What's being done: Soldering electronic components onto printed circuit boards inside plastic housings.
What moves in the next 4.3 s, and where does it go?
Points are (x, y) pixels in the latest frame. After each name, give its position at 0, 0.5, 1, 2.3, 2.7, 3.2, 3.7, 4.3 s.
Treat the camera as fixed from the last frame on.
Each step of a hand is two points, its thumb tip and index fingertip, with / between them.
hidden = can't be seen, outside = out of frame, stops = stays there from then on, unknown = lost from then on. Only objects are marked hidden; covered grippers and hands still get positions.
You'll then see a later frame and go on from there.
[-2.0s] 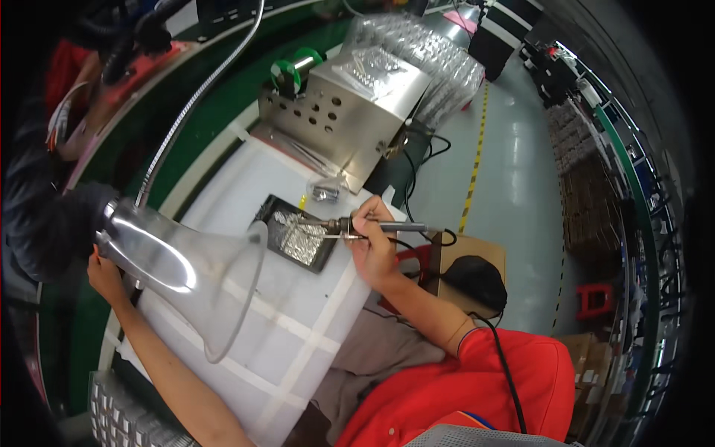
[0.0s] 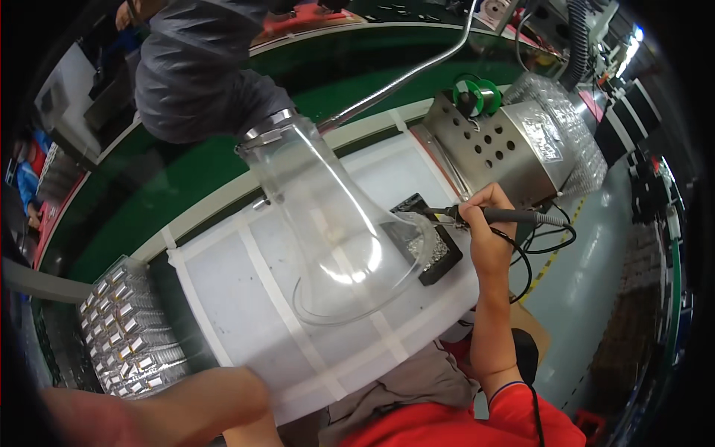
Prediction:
gray-handled soldering iron: (489, 213) (485, 215) (480, 212) (469, 231) (455, 240) (463, 243) (471, 247) (469, 244)
right hand: (467, 204)/(471, 208) (458, 208)/(465, 211) (451, 210)/(456, 212) (440, 220)/(448, 223) (435, 227)/(443, 229) stops

